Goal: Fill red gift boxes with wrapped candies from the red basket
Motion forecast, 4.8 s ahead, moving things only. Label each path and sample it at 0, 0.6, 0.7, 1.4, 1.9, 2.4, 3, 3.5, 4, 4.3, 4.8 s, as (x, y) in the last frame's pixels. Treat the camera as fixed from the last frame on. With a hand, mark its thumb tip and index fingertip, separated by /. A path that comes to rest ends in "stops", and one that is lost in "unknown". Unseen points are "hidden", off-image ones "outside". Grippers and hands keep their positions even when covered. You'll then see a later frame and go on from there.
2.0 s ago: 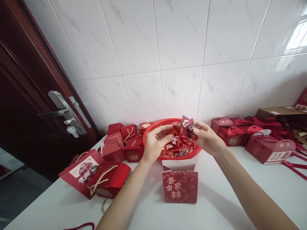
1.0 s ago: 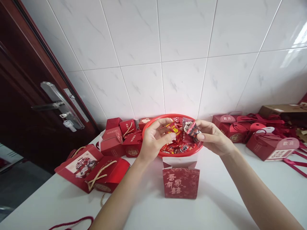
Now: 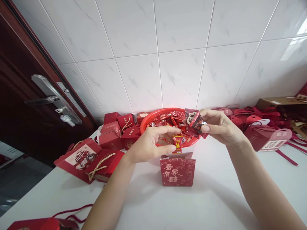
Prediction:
red floral gift bag with gold characters: (177, 171) (177, 171) (177, 171) (177, 171) (177, 171) (177, 167) (177, 162) (177, 163) (177, 163) (177, 162) (176, 158)
bunch of wrapped candies: (195, 121) (194, 122) (194, 123) (194, 123) (194, 123) (190, 125) (181, 141) (184, 144) (179, 147) hidden hidden
red and yellow wrapped candy: (177, 144) (177, 144) (178, 145) (177, 147) (177, 152) hidden hidden hidden hidden hidden hidden
left hand: (176, 148)/(182, 132) (175, 149)/(183, 133) (176, 149)/(183, 134) (175, 149)/(184, 134) (174, 151)/(183, 141) (173, 152)/(179, 149) (173, 159)/(180, 144) (173, 160)/(179, 141) (173, 160)/(181, 144) (173, 159)/(178, 142) (169, 145)/(176, 134)
right hand: (200, 127)/(198, 123) (200, 127)/(198, 124) (199, 128)/(197, 124) (199, 128)/(196, 124) (199, 130)/(196, 125) (194, 132)/(193, 126) (184, 149)/(179, 144) (184, 151)/(177, 146) (177, 153)/(173, 147) (179, 143)/(177, 139) (185, 145)/(181, 136)

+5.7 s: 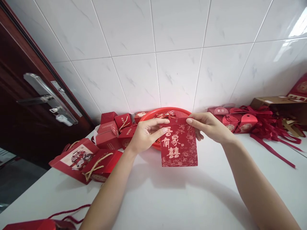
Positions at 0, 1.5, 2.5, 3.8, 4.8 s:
red floral gift bag with gold characters: (178, 142) (265, 135) stops
red gift box with rope handle: (104, 166) (104, 166) (116, 172) (165, 199) (172, 181)
left hand: (170, 130)/(170, 123) (182, 143)/(184, 141) (118, 156)/(125, 148) (158, 181)/(163, 155) (157, 198)/(162, 164)
right hand: (187, 120)/(191, 130) (266, 120)/(272, 116) (141, 176)/(134, 167) (186, 205)/(166, 163) (189, 180)/(180, 150)

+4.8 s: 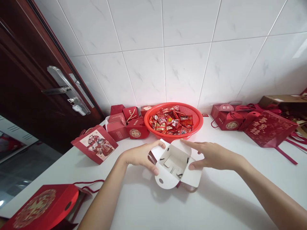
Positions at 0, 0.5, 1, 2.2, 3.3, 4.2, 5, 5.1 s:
red gift box with rope handle: (174, 166) (175, 160) stops
left hand: (159, 177)/(165, 152) (160, 142)/(162, 129) (173, 137)/(177, 129) (182, 129)/(184, 127) (173, 113)/(178, 112) (170, 125)/(175, 123) (181, 123)/(178, 121) (184, 116)/(179, 115)
right hand: (188, 166)/(182, 141) (196, 138)/(190, 130) (182, 109)/(183, 110) (187, 109)/(191, 107) (187, 108)/(189, 107) (187, 108)/(190, 109) (187, 106)/(188, 108) (187, 106)/(187, 107)

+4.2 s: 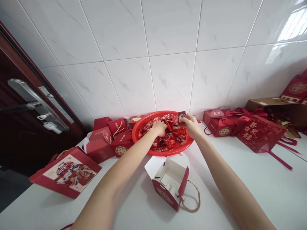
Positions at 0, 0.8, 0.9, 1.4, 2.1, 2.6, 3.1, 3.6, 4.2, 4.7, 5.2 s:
bunch of dark red wrapped candies: (182, 116) (182, 116) (182, 116) (176, 120) (176, 120) (179, 117) stops
left hand: (162, 136)/(168, 133) (174, 133)/(170, 131) (176, 126)/(172, 124) (176, 118)/(173, 118) (174, 115)/(173, 121) (161, 144)/(166, 141) (172, 123)/(166, 126) (177, 147)/(182, 140) (177, 125)/(171, 126) (174, 115)/(170, 118) (172, 109)/(171, 116)
right hand: (178, 118)/(182, 118) (178, 116)/(180, 118) (178, 116)/(179, 117) (174, 121)/(174, 122) (173, 122)/(174, 123) (178, 119)/(180, 116) (177, 120)/(179, 119) (178, 119)/(179, 119) (178, 117)/(179, 117) stops

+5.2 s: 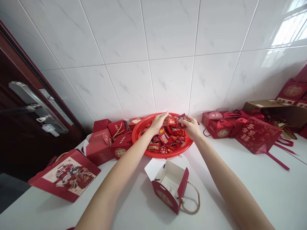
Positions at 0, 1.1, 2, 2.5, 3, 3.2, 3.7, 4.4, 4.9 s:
bunch of dark red wrapped candies: (180, 119) (183, 118) (178, 120) (181, 125) (189, 123) (190, 123) (187, 127) (164, 193) (164, 193)
orange-red wrapped candy: hidden hidden hidden hidden (166, 145) (169, 143) (172, 193) stops
left hand: (171, 112)/(171, 118) (176, 138)/(174, 140) (164, 135)/(164, 131) (163, 140)/(162, 140) (164, 152)/(166, 154) (170, 146)/(169, 146) (168, 168)/(173, 162) (159, 195)/(163, 164) (159, 197)/(156, 172)
right hand: (178, 121)/(180, 119) (179, 120)/(181, 119) (175, 119)/(175, 121) (180, 123)/(178, 123) (184, 124)/(181, 123) (185, 123)/(182, 123) (182, 126)/(179, 124) (167, 160)/(163, 168) (171, 168)/(163, 170)

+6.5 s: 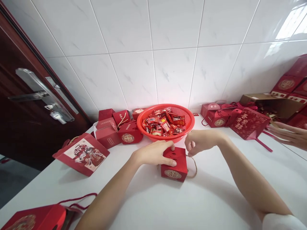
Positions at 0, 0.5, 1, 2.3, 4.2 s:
red gift box with rope handle: (174, 164) (177, 166) (187, 162) (243, 125) (241, 130)
left hand: (176, 165)/(173, 154) (180, 163)/(174, 156) (186, 148)/(186, 122) (172, 132)/(172, 131) unknown
right hand: (188, 160)/(191, 157) (187, 141)/(195, 148) (177, 145)/(187, 146) (249, 113)/(249, 113) (144, 152)/(139, 152)

